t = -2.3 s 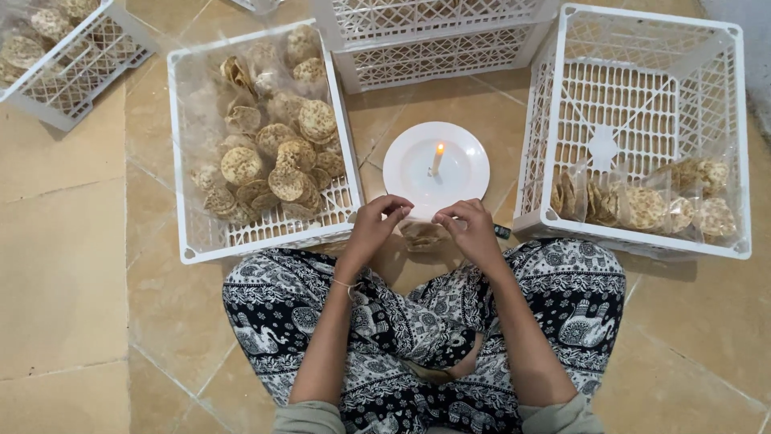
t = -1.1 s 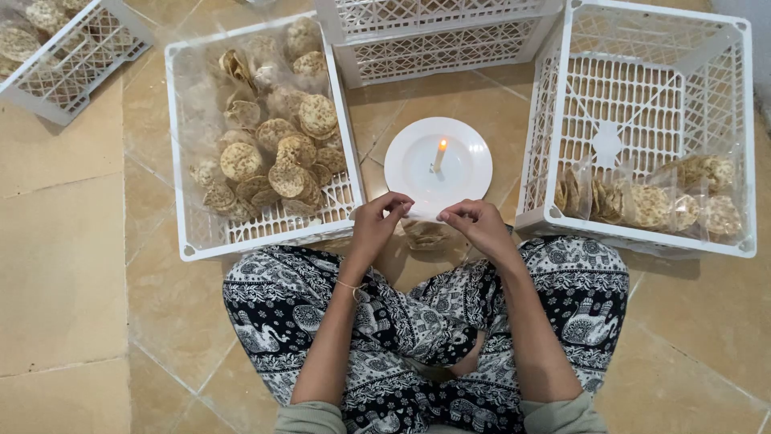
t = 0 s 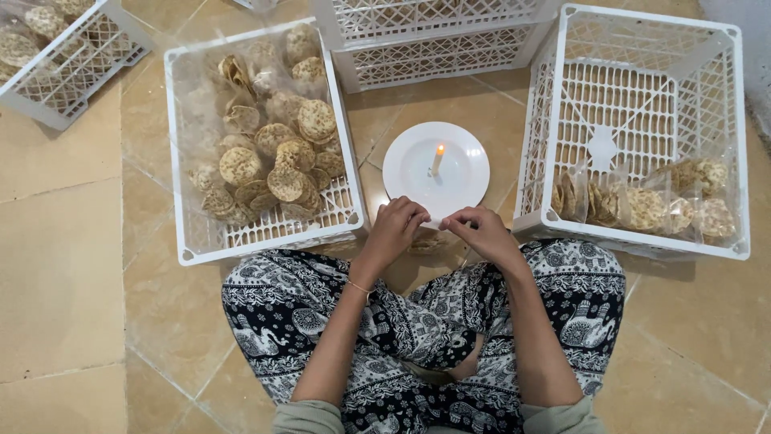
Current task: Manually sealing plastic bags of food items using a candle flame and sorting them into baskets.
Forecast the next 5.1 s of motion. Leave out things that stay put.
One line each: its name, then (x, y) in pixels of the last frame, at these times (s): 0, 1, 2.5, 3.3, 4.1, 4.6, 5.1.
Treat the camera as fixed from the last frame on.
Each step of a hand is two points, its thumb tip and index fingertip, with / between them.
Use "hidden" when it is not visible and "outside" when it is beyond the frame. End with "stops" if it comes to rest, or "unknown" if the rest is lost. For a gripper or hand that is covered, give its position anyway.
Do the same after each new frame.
left hand: (427, 216)/(427, 220) (425, 214)/(423, 223) (420, 231)/(425, 236) (424, 228)/(426, 235) (427, 225)/(427, 225) (434, 231)/(431, 229) (432, 241)/(432, 240)
right hand: (442, 220)/(439, 223) (440, 227)/(438, 217) (432, 245)/(425, 218) (436, 237)/(431, 222) (441, 235)/(431, 230) (443, 232)/(433, 227) (447, 232)/(437, 224)

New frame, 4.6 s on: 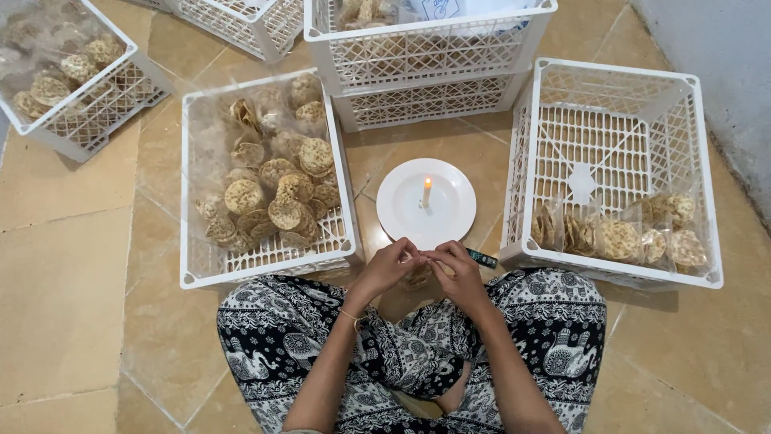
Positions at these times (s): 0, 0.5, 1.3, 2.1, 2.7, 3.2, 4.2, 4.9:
clear plastic bag of round crackers: (417, 275) (419, 273) (433, 268) stops
left hand: (422, 258)/(420, 257) (421, 267)/(421, 267) (432, 247)/(428, 255) (432, 235)/(429, 243) (431, 241)/(429, 242) (429, 244)/(427, 245) (438, 264)/(438, 250) (433, 255)/(430, 249)
right hand: (431, 259)/(421, 254) (434, 258)/(424, 251) (446, 253)/(445, 245) (446, 249)/(448, 238) (442, 246)/(442, 241) (443, 247)/(442, 242) (451, 247)/(446, 238) (443, 260)/(442, 242)

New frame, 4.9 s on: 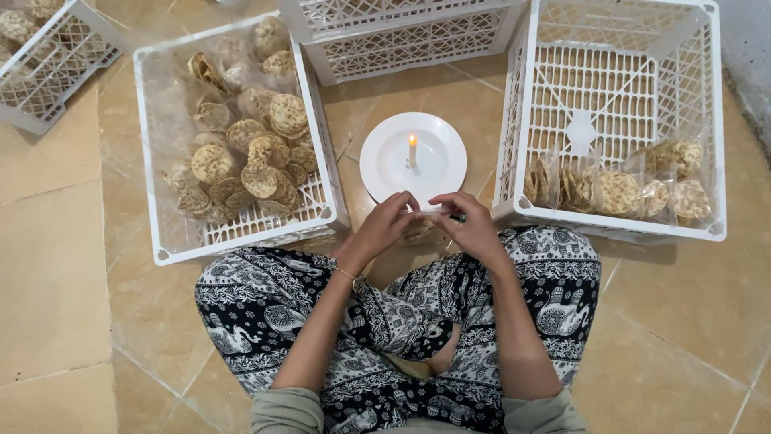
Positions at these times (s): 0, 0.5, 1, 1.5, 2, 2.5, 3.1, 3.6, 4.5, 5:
left hand: (420, 217)/(417, 211) (415, 218)/(416, 211) (404, 210)/(407, 206) (401, 202)/(405, 201) (403, 201)/(408, 197) (408, 208)/(408, 200) (398, 203)/(405, 203) (392, 205)/(402, 206) (396, 206)/(407, 206) (412, 203)/(413, 199)
right hand: (432, 222)/(429, 202) (435, 213)/(433, 208) (437, 204)/(433, 204) (423, 215)/(428, 199) (425, 204)/(428, 197) (432, 203)/(434, 198) stops

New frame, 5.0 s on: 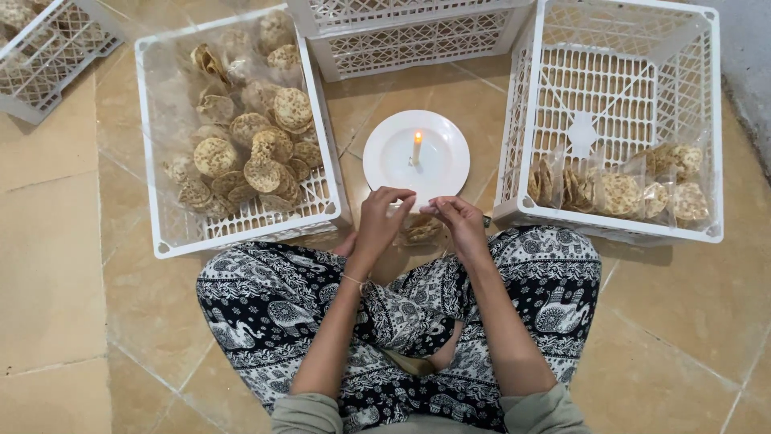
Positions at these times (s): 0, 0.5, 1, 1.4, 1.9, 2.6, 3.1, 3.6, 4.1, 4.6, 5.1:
left hand: (416, 198)/(416, 195) (425, 203)/(419, 208) (420, 204)/(418, 203) (419, 206)/(421, 204) (422, 211)/(422, 204) (425, 211)/(425, 214) (420, 214)/(421, 209) (421, 212)/(421, 210) (419, 214)/(419, 211) (421, 222)/(418, 215) (416, 216)/(418, 211)
right hand: (437, 200)/(431, 202) (437, 201)/(431, 202) (419, 221)/(421, 199) (424, 222)/(423, 209) (429, 218)/(420, 203) (439, 220)/(429, 209) (429, 229)/(421, 215) (428, 226)/(423, 219) (428, 225)/(423, 220) (431, 219)/(425, 217) (433, 216)/(431, 203)

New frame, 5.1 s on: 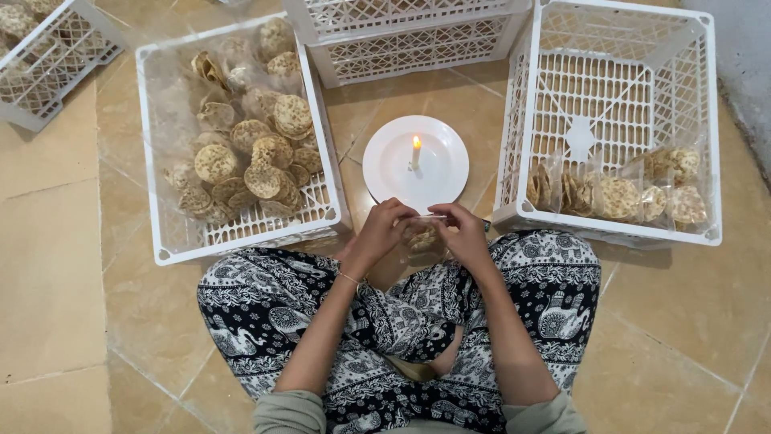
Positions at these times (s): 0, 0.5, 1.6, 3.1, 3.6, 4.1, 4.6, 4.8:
left hand: (415, 222)/(417, 217) (417, 215)/(419, 212) (417, 230)/(420, 233) (403, 222)/(401, 217) (399, 224)/(399, 222) (408, 228)/(408, 221) stops
right hand: (432, 222)/(430, 209) (434, 215)/(430, 211) (434, 215)/(422, 216) (441, 212)/(430, 214) (436, 214)/(427, 215) (433, 216)/(421, 218) stops

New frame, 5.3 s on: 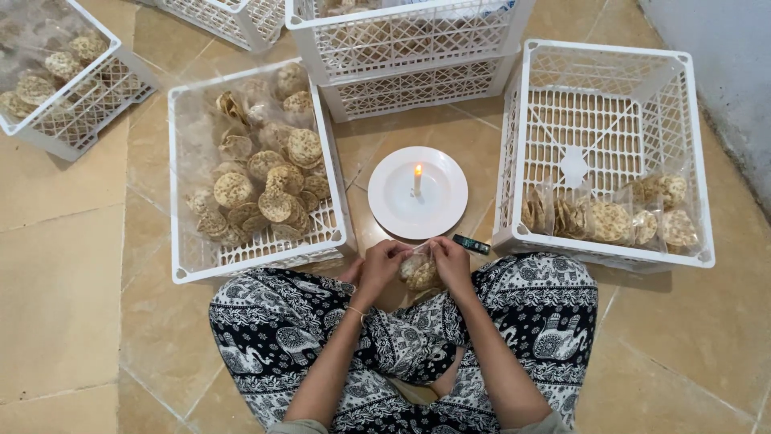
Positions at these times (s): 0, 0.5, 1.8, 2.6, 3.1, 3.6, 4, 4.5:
right hand: (433, 244)/(423, 246) (434, 243)/(424, 244) (419, 253)/(425, 241) (427, 242)/(428, 237) (424, 251)/(426, 247) (422, 251)/(424, 243) (421, 252)/(420, 247) (433, 236)/(430, 235)

